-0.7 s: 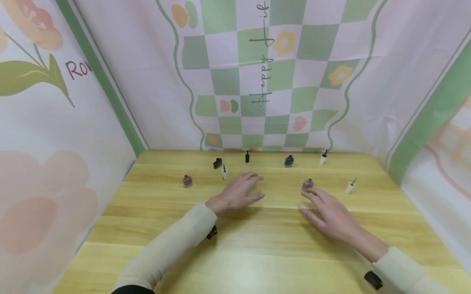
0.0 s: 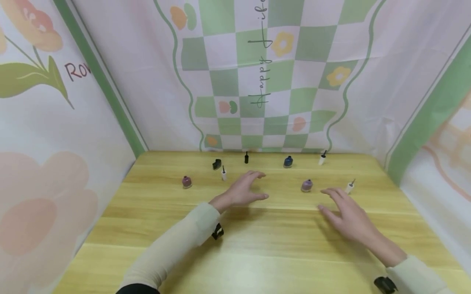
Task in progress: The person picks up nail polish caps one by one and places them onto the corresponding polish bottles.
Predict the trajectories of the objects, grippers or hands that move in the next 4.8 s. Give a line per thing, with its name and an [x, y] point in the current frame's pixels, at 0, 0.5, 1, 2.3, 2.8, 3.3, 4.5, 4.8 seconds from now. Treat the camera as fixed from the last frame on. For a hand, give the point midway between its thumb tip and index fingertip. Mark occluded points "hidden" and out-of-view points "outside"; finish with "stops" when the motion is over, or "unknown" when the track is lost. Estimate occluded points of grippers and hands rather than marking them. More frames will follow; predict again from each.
left hand: [277, 185] [281, 183] [286, 182] [302, 181] [306, 183] [311, 185] [319, 186] [319, 186]
right hand: [330, 198] [345, 194] [357, 192] [363, 188] [360, 187] stops

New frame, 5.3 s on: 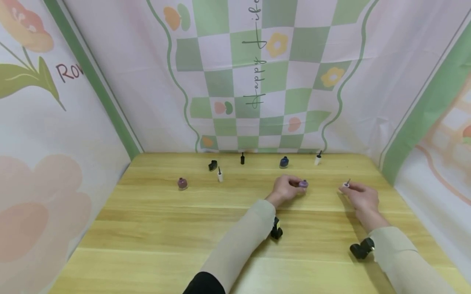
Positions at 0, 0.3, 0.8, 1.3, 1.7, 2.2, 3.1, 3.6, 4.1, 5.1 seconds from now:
purple nail polish bottle: [302, 185] [301, 182] [296, 180] [292, 180] [289, 180] [283, 180] [276, 181] [272, 181] [268, 182] [263, 186]
white nail polish brush cap: [346, 185] [347, 186] [347, 186] [339, 186] [334, 183] [330, 183] [320, 185] [313, 183] [307, 182] [297, 180]
left hand: [315, 186] [313, 185] [309, 183] [304, 183] [302, 183] [296, 182] [290, 183] [285, 184] [281, 184] [275, 188]
right hand: [354, 185] [355, 185] [355, 185] [347, 185] [342, 183] [338, 182] [328, 185] [321, 184] [314, 182] [305, 182]

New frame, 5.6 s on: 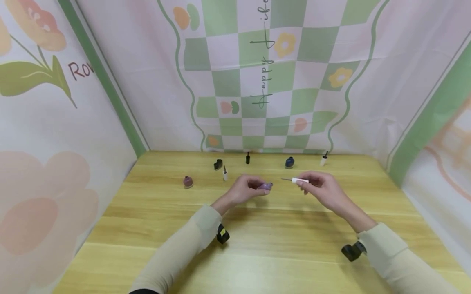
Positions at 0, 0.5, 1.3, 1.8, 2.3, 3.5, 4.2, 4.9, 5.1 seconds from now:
white nail polish brush cap: [298, 180] [293, 181] [288, 182] [285, 183] [283, 184] [280, 185] [276, 186] stops
right hand: [306, 181] [300, 181] [294, 183] [292, 184] [290, 184] [286, 186] [283, 187] stops

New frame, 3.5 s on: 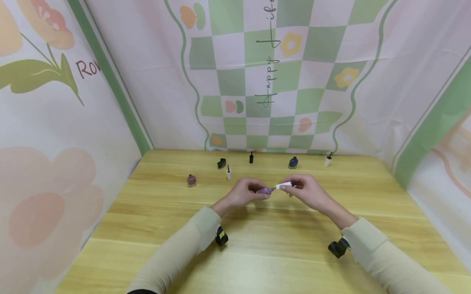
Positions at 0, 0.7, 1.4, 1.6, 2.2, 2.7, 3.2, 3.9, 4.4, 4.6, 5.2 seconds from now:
white nail polish brush cap: [283, 185] [280, 186] [278, 188] [278, 188] [275, 189] stops

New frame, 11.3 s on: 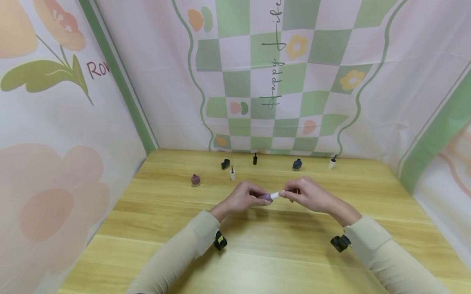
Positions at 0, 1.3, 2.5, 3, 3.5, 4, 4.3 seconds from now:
purple nail polish bottle: [266, 198] [274, 199] [312, 198] [341, 201] [353, 201] stops
white nail polish brush cap: [277, 194] [279, 191] [317, 190] [345, 193] [359, 194] stops
left hand: [281, 201] [287, 200] [324, 201] [351, 201] [364, 202] stops
right hand: [292, 197] [288, 193] [328, 190] [355, 191] [372, 193] stops

